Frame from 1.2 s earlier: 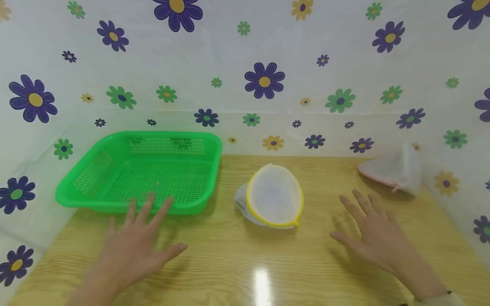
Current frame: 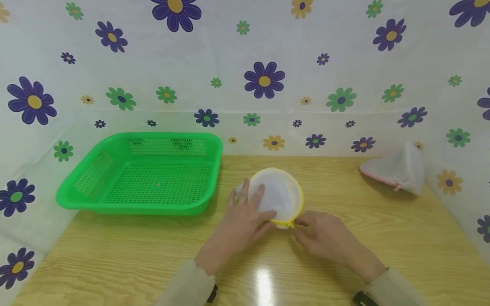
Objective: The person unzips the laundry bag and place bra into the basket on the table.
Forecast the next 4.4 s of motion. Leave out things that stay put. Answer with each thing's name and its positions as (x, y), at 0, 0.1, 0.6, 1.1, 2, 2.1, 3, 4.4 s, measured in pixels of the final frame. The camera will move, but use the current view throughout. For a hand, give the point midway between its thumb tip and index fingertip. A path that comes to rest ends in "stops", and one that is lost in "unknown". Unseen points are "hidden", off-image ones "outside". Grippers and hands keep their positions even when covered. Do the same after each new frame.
round white mesh laundry bag with yellow zipper: (273, 197) (273, 197) (273, 198) (272, 198) (269, 201) (265, 201) (266, 203) (270, 210)
left hand: (267, 216) (266, 216) (264, 219) (262, 219) (261, 224) (266, 223) (273, 206) (273, 210)
right hand: (282, 223) (280, 223) (284, 225) (283, 225) (287, 225) (282, 224) (287, 215) (297, 212)

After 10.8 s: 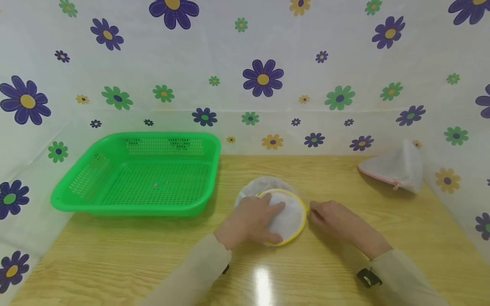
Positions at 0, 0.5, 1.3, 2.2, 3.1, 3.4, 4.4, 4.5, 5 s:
left hand: (272, 216) (269, 221) (271, 216) (271, 216) (283, 208) (283, 207) (279, 208) (276, 212) (271, 222)
right hand: (302, 212) (301, 214) (302, 218) (302, 223) (301, 205) (304, 210) stops

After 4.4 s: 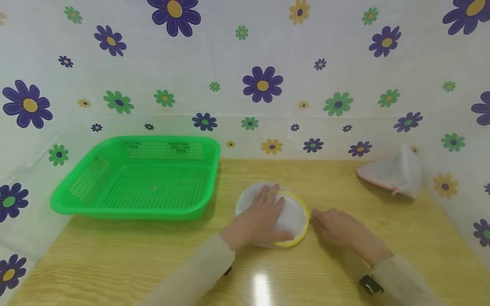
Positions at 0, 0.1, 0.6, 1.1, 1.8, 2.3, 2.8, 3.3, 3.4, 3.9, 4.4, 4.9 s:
left hand: (278, 212) (275, 216) (270, 226) (268, 221) (269, 219) (270, 219) (269, 219) (269, 219) (269, 218) (269, 218) (269, 214) (270, 213)

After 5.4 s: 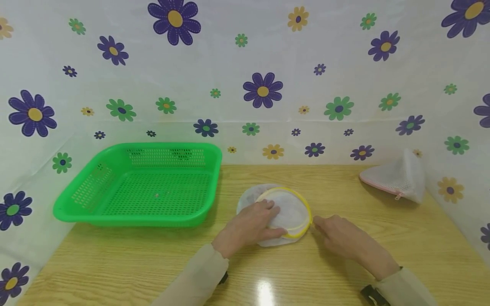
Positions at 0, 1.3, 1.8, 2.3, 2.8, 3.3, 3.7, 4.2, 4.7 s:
right hand: (306, 226) (314, 217) (312, 218) (313, 219) stops

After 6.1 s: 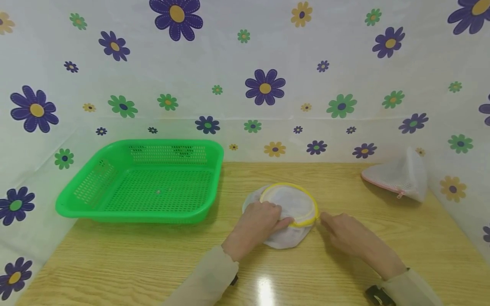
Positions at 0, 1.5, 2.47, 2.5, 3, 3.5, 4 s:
left hand: (272, 217) (273, 217) (273, 227) (273, 227) (273, 225) stops

